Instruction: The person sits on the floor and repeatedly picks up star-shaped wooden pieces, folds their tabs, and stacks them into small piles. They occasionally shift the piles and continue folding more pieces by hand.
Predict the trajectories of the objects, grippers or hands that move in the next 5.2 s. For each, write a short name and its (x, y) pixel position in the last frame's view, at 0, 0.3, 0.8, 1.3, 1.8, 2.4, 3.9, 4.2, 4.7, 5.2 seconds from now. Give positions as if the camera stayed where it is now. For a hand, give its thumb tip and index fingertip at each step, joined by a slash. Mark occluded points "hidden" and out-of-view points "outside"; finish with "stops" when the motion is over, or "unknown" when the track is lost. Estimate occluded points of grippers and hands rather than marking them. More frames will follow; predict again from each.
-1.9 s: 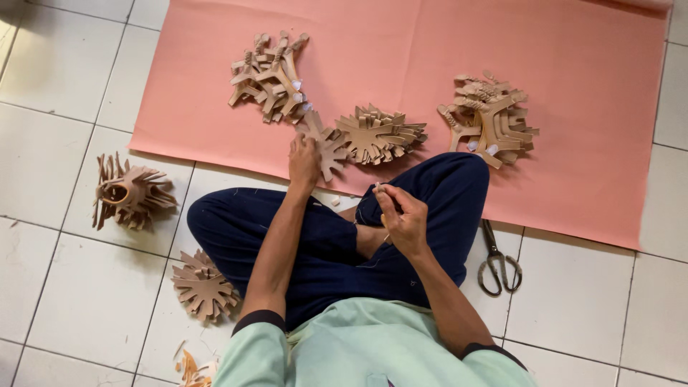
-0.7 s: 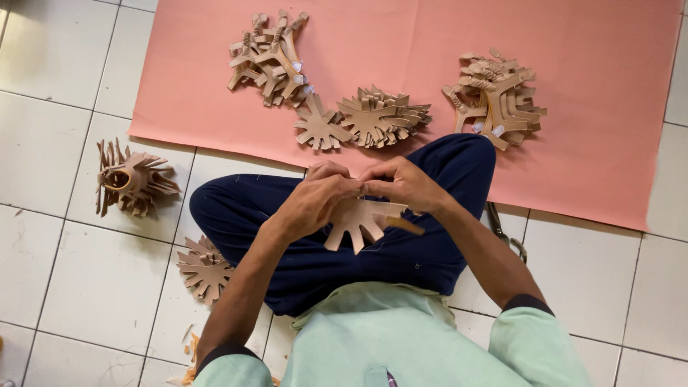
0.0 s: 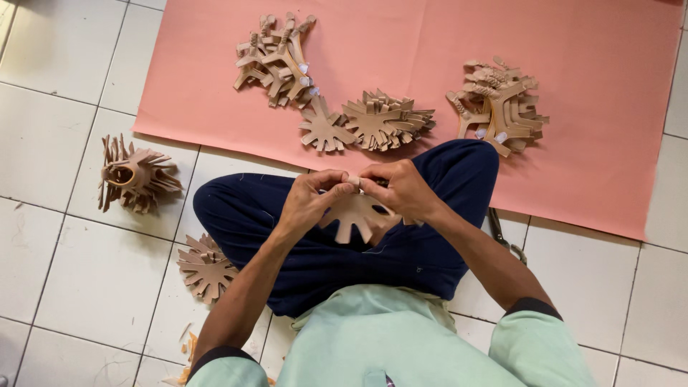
tan star-shaped cutout: (356, 212) (349, 207) (346, 212) (346, 210) (346, 210) (348, 216) (347, 228) (348, 221) (345, 217) (342, 217)
left hand: (352, 188)/(354, 183) (348, 185)/(340, 169) (347, 194)/(345, 182) (344, 185)/(348, 179) (343, 185)/(345, 180) (338, 187)/(339, 180) (337, 198)/(335, 195) (339, 194)/(340, 194) (331, 186)/(330, 183) (332, 190)/(332, 179)
right hand: (363, 181)/(360, 178) (357, 194)/(359, 182) (356, 200)/(358, 183) (352, 195)/(350, 176) (350, 197)/(354, 183) (361, 194)/(357, 183) (353, 203)/(352, 198) (352, 203)/(349, 189) (352, 196)/(351, 181) (355, 196)/(348, 178)

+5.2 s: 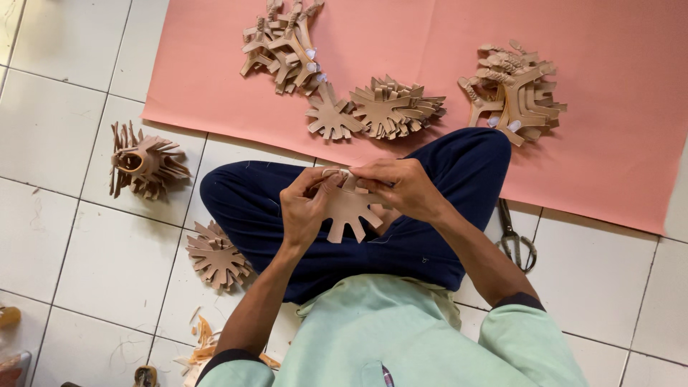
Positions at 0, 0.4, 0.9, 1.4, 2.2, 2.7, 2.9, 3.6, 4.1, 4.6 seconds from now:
tan star-shaped cutout: (347, 206) (365, 188) (407, 186) (380, 195) (350, 174) (335, 137) (312, 141) (124, 150) (115, 153) (115, 153)
tan Y-shaped strap with orange backing: hidden hidden (379, 170) (363, 155) (350, 151) (343, 168) (324, 183) (132, 163) (124, 163) (124, 163)
left hand: (337, 178)/(337, 168) (310, 162)/(310, 157) (375, 181)/(372, 150) (335, 150)/(343, 136) (356, 174)/(336, 148) (348, 172)/(336, 154) (311, 169)/(301, 156) (115, 154)/(119, 166) (289, 72)/(282, 71) (310, 74)/(307, 75)
right hand: (361, 185)/(353, 167) (383, 164)/(378, 155) (424, 161)/(413, 163) (392, 172)/(385, 164) (375, 166)/(385, 157) (354, 171)/(351, 144) (342, 174)/(341, 151) (335, 195)/(331, 184) (352, 170)/(349, 165) (347, 147)/(352, 131)

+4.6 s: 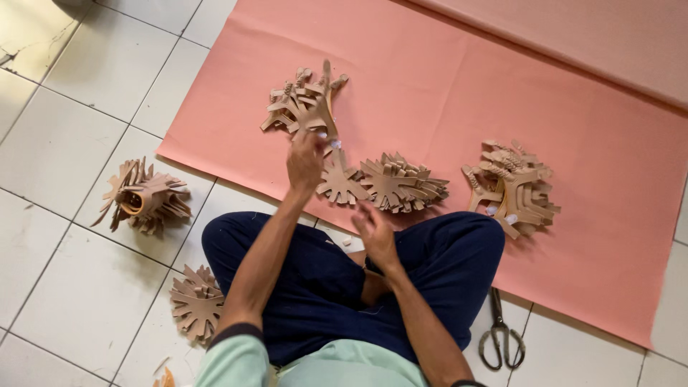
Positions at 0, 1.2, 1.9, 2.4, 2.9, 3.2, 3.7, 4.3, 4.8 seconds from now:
tan Y-shaped strap with orange backing: (320, 108) (362, 281) (378, 242) (348, 266) (416, 273) (425, 275) (413, 245) stops
tan star-shaped cutout: (341, 182) (341, 182) (341, 182) (341, 182) (350, 183) (346, 191) (338, 190) (333, 199) (277, 177)
left hand: (326, 141)/(324, 142) (348, 245)/(350, 234) (340, 241)/(342, 231) (337, 266)/(338, 255) (358, 179)/(353, 171) (359, 175)/(348, 169) (333, 173)/(324, 167) (346, 180)/(336, 170) (283, 156)/(271, 145)
right hand: (351, 215)/(358, 199) (362, 240)/(354, 256) (347, 250)/(350, 227) (344, 269)/(342, 259) (424, 242)/(420, 240) (442, 242)/(435, 238) (434, 211)/(426, 208) (424, 214)/(418, 212) (426, 212)/(426, 214)

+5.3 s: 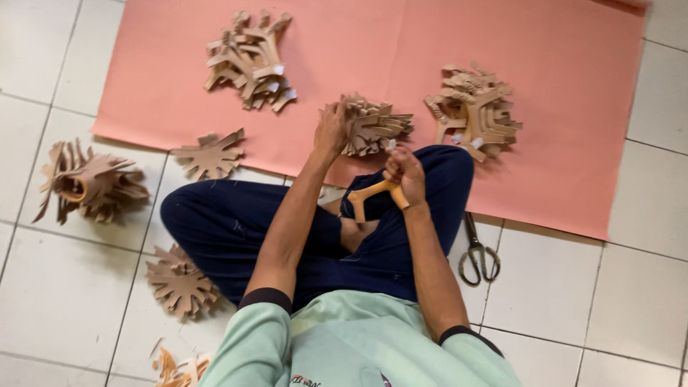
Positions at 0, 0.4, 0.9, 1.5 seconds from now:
tan star-shaped cutout: (348, 124) (307, 134) (220, 154) (220, 154)
tan star-shaped cutout: hidden (359, 126) (361, 124) (328, 184)
left hand: (355, 115)/(346, 97) (300, 118)/(295, 110) (357, 112)/(352, 95) (318, 165)/(320, 148)
right hand: (396, 148)/(389, 147) (393, 148)/(388, 149) (391, 149)/(387, 149) (370, 155)/(367, 159)

